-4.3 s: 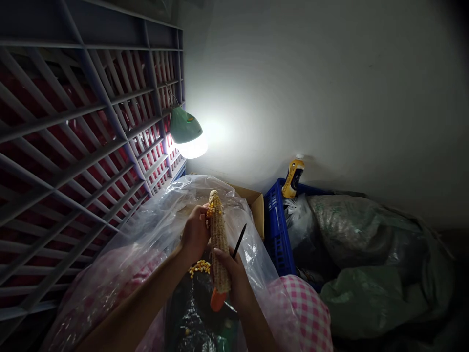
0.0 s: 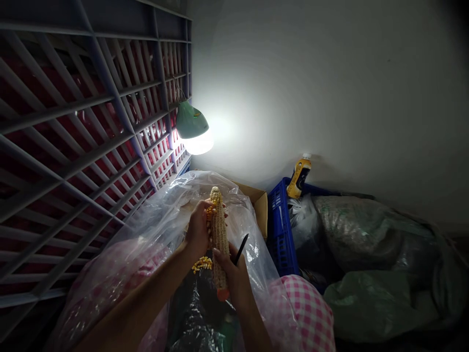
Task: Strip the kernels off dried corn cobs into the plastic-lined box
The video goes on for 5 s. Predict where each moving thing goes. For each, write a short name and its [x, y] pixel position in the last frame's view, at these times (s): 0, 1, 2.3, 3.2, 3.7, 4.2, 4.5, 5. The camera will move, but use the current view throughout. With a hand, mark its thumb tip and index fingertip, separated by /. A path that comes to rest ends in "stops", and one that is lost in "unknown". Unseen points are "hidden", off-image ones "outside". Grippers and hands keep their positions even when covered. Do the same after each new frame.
left hand: [214, 208]/[222, 205] [211, 206]/[220, 204] [218, 213]/[224, 200] [216, 208]/[219, 210] [214, 210]/[216, 210] [222, 210]/[229, 198] [226, 216]/[230, 196] [226, 220]/[229, 196]

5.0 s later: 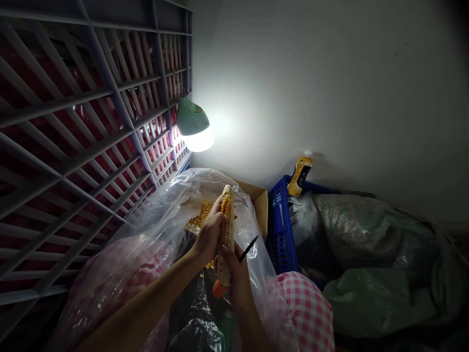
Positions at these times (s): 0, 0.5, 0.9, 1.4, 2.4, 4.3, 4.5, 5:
left hand: [228, 218]/[230, 194] [225, 214]/[231, 198] [227, 218]/[232, 198] [228, 218]/[232, 199] [229, 217]/[234, 203] [226, 215]/[225, 213] [224, 212]/[222, 216] [221, 210]/[222, 215]

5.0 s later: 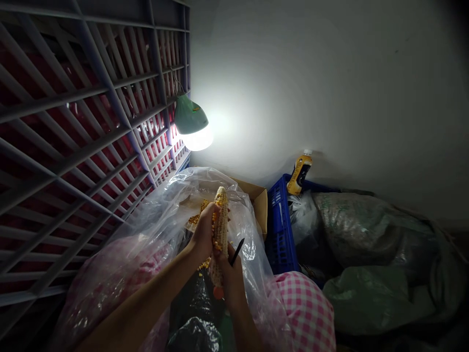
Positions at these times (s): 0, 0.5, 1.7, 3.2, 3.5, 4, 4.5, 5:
dried corn cob: [219, 237] [217, 237] [226, 237] [225, 239] [223, 239] [222, 239] [230, 239] [225, 240]

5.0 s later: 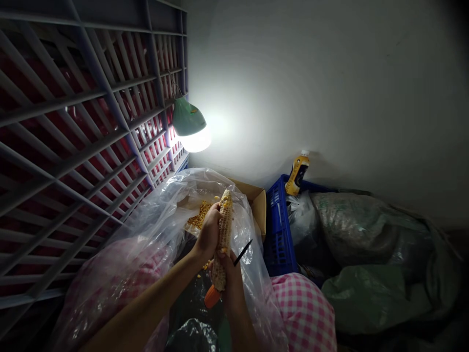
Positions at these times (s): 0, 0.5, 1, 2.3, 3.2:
dried corn cob: [223, 241] [224, 240] [230, 248] [239, 252] [243, 277]
orange-handled screwdriver: [229, 271] [231, 272] [226, 284] [233, 292] [242, 311]
left hand: [223, 212]/[225, 212] [224, 215]/[227, 213] [219, 201]/[227, 205] [237, 212]/[242, 210] [238, 231]/[250, 220]
right hand: [218, 249]/[215, 250] [220, 251]/[216, 253] [239, 256]/[217, 262] [240, 257]/[220, 262] [248, 281]/[220, 274]

